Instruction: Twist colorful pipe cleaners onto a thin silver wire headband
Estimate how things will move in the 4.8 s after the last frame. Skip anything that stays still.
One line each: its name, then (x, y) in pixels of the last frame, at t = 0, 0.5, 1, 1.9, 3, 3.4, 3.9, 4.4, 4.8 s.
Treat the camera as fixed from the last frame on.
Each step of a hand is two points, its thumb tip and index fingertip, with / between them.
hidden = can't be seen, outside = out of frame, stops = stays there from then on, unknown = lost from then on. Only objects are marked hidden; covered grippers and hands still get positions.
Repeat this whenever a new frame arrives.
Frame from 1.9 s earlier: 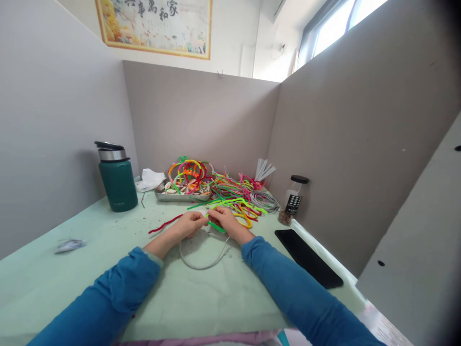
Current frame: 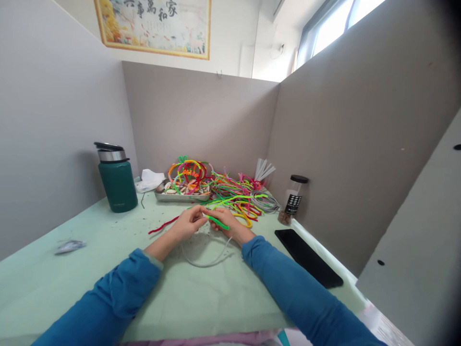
long lime green pipe cleaner: (230, 199) (229, 192) (220, 200) (219, 202) (214, 202) stops
short green pipe cleaner: (218, 223) (218, 222) (217, 223) (217, 228) (214, 231) (211, 230) (209, 230) stops
left hand: (208, 218)/(208, 216) (207, 218)/(206, 218) (206, 220)/(205, 223) (208, 224)/(206, 229) stops
right hand: (207, 212)/(213, 218) (208, 211)/(210, 218) (210, 213)/(208, 220) (208, 220)/(208, 223) (208, 225)/(207, 224) stops

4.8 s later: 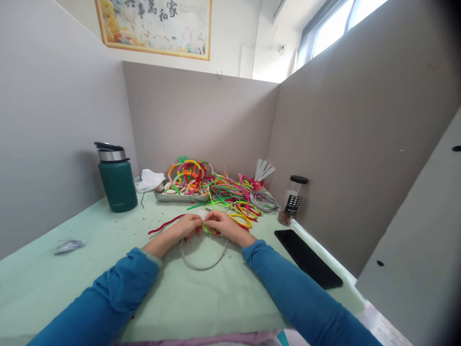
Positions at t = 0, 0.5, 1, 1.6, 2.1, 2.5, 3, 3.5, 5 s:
long lime green pipe cleaner: (213, 204) (213, 204) (214, 204) (215, 204) (222, 206) (226, 205) (227, 206) (231, 207) (226, 206)

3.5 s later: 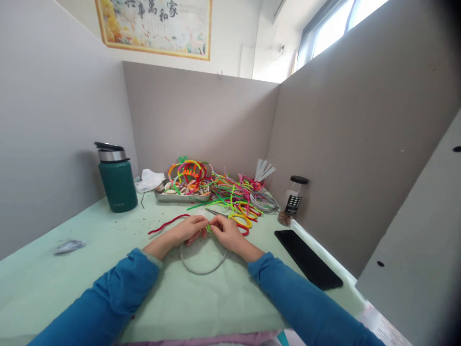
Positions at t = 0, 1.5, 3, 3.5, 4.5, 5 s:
long lime green pipe cleaner: (231, 208) (226, 206) (214, 194) (215, 203) stops
left hand: (210, 223)/(208, 232) (208, 226)/(207, 225) (209, 226)/(203, 222) (206, 220)/(203, 229) (208, 224)/(208, 225) (209, 223)/(205, 222)

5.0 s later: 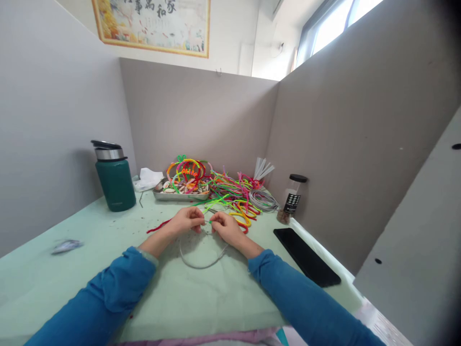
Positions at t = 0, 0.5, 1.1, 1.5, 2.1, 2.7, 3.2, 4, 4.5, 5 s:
long lime green pipe cleaner: (211, 203) (210, 204) (210, 203) (210, 203) (210, 203) (209, 202) (209, 201) (213, 191) (213, 191) (216, 201)

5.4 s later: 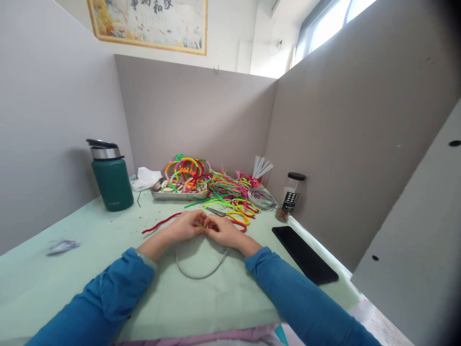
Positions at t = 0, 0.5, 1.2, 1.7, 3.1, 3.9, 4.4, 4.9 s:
thin silver wire headband: (200, 277) (200, 277) (200, 270) (200, 268) (202, 270) (202, 269) (207, 277) (208, 264)
left hand: (206, 231)/(208, 224) (208, 228)/(210, 221) (204, 224)/(202, 225) (204, 224)/(204, 225) (208, 224)/(205, 221) (204, 222)/(204, 224) (205, 224)/(206, 224) (208, 216)/(206, 219)
right hand: (209, 231)/(206, 229) (209, 230)/(209, 228) (212, 225)/(209, 223) (212, 224)/(211, 226) (209, 224)/(208, 223) (211, 224)/(209, 224) (209, 230)/(207, 231) (210, 220)/(211, 220)

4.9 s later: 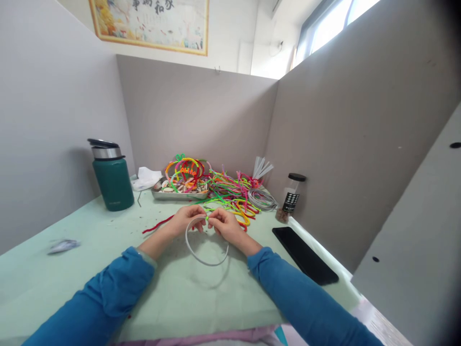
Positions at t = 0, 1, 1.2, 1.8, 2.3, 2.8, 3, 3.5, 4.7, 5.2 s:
long lime green pipe cleaner: (212, 210) (216, 202) (216, 202) (216, 202) (219, 208) (219, 203) (219, 202) (214, 205) (207, 217) (180, 226)
left hand: (208, 216)/(206, 219) (209, 218)/(207, 224) (209, 218)/(208, 223) (208, 217)/(207, 223) (208, 218)/(204, 227) (209, 221)/(206, 228) (208, 220)/(209, 222) (208, 218)/(204, 218) (208, 227)/(204, 224) (201, 204)/(204, 217)

